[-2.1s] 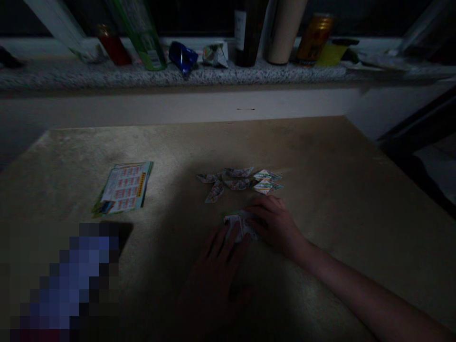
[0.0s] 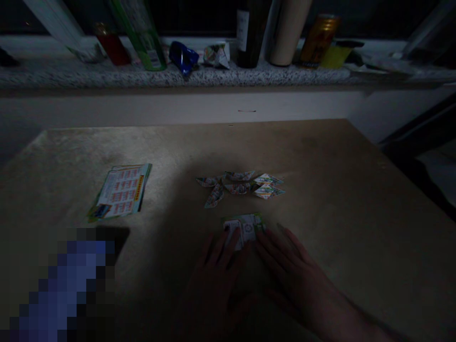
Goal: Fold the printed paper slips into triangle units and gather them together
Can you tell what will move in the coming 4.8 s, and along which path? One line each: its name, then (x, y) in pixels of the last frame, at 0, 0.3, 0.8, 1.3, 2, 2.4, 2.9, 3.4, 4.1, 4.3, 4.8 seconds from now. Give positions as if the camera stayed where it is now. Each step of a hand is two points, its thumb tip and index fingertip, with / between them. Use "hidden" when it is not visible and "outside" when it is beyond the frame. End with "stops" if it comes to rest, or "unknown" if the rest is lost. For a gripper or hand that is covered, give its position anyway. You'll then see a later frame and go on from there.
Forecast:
green and white printed paper slip: (243, 231) (243, 231) (244, 230) (245, 232) (244, 231) (243, 234) (247, 229) (246, 246) (243, 248) stops
left hand: (251, 291)/(252, 245) (253, 291)/(253, 245) (254, 306)/(246, 251) (255, 306)/(245, 251) (255, 306)/(246, 251) (238, 299)/(230, 249) (242, 275)/(229, 233) (232, 250)/(229, 221) (235, 264)/(240, 232) (236, 265)/(241, 231) (229, 256)/(240, 231)
right hand: (269, 282)/(253, 247) (264, 286)/(253, 246) (265, 281)/(253, 247) (271, 277)/(254, 247) (277, 278)/(265, 247) (276, 276)/(263, 248) (274, 274)/(261, 251) (262, 308)/(243, 289) (257, 275)/(238, 243) (258, 266)/(241, 233) (257, 266)/(242, 230)

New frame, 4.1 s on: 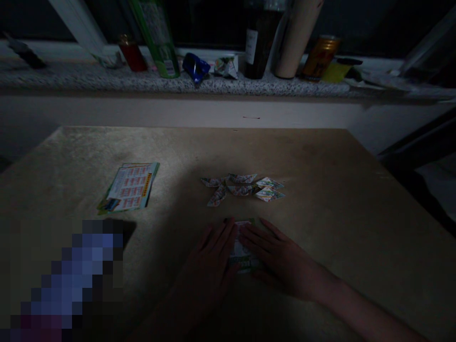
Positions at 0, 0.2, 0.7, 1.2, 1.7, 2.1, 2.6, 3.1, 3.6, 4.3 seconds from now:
green and white printed paper slip: (244, 246) (243, 246) (243, 246) (244, 247) (246, 248) (246, 248) (243, 241) (244, 235) (246, 240) (249, 239)
left hand: (235, 261)/(241, 231) (236, 262)/(242, 230) (229, 253)/(242, 230) (234, 265)/(242, 233) (238, 274)/(246, 239) (237, 272)/(248, 241) (237, 281)/(246, 237) (241, 306)/(248, 246) (244, 298)/(247, 255) (246, 290)/(246, 252)
right hand: (256, 273)/(239, 241) (257, 265)/(242, 232) (256, 265)/(243, 229) (251, 277)/(241, 226) (250, 278)/(240, 225) (252, 277)/(240, 236) (253, 261)/(251, 258) (255, 237)/(263, 248) (254, 233)/(256, 238) (254, 226)/(256, 230)

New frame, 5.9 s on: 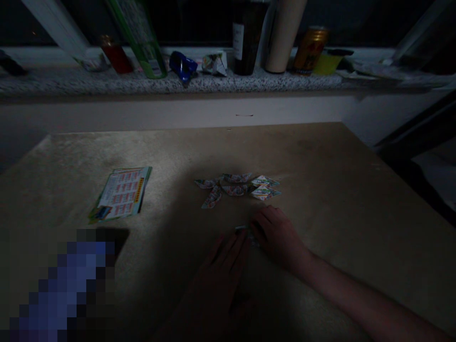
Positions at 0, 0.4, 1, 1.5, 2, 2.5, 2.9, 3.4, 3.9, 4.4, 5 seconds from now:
left hand: (252, 296)/(253, 243) (253, 297)/(253, 244) (256, 298)/(253, 241) (254, 300)/(253, 242) (253, 301)/(253, 243) (256, 299)/(255, 242) (257, 299)/(255, 243) (256, 302)/(254, 244) (243, 296)/(249, 249) (241, 297)/(246, 248) (242, 301)/(247, 252)
right hand: (253, 223)/(251, 226) (253, 222)/(251, 225) (251, 222)/(250, 224) (252, 223)/(251, 224) (269, 255)/(254, 236) (277, 271)/(261, 247) (277, 266)/(261, 247) (267, 275)/(252, 250) stops

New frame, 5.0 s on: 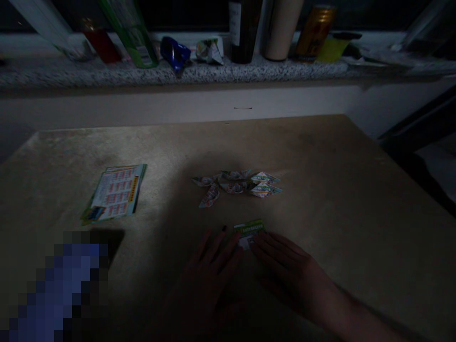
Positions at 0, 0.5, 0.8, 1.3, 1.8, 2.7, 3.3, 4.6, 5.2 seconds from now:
green and white printed paper slip: (249, 234) (249, 234) (249, 233) (233, 229) stops
left hand: (242, 301)/(247, 252) (242, 297)/(246, 252) (241, 298)/(248, 249) (237, 286)/(231, 242) (231, 277)/(229, 242) (232, 282)/(229, 244) (230, 285)/(229, 243) (230, 287)/(226, 241) (224, 243)/(227, 221)
right hand: (266, 273)/(250, 250) (265, 273)/(250, 250) (260, 274)/(249, 250) (241, 274)/(232, 243) (238, 272)/(232, 243) (241, 268)/(232, 244) (249, 253)/(243, 245) (251, 248)/(246, 245) (250, 244)/(246, 245)

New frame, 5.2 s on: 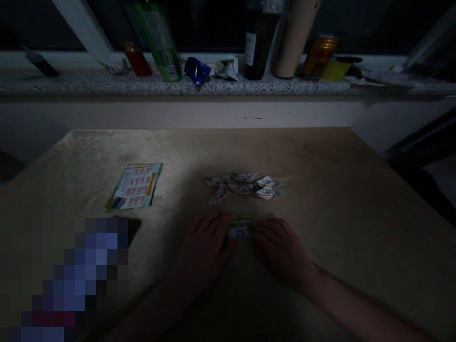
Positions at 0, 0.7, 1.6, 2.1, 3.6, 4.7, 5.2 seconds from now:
left hand: (230, 238)/(234, 218) (226, 239)/(231, 219) (233, 253)/(241, 222) (234, 259)/(239, 227) (235, 274)/(242, 234) (237, 275)/(239, 229) unknown
right hand: (254, 240)/(250, 242) (249, 236)/(233, 219) (252, 246)/(245, 242) (257, 244)/(247, 233) (256, 242)/(243, 233) (239, 214)/(244, 214) (241, 213)/(246, 215)

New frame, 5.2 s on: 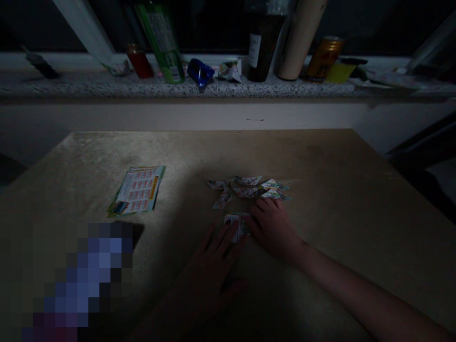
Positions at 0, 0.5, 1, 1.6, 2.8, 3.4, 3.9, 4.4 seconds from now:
right hand: (247, 217)/(251, 219) (251, 219)/(252, 220) (250, 219)/(252, 219) (253, 220)/(251, 220) (255, 255)/(250, 235) (255, 257)/(248, 236) (254, 256)/(248, 236) (257, 250)/(252, 231)

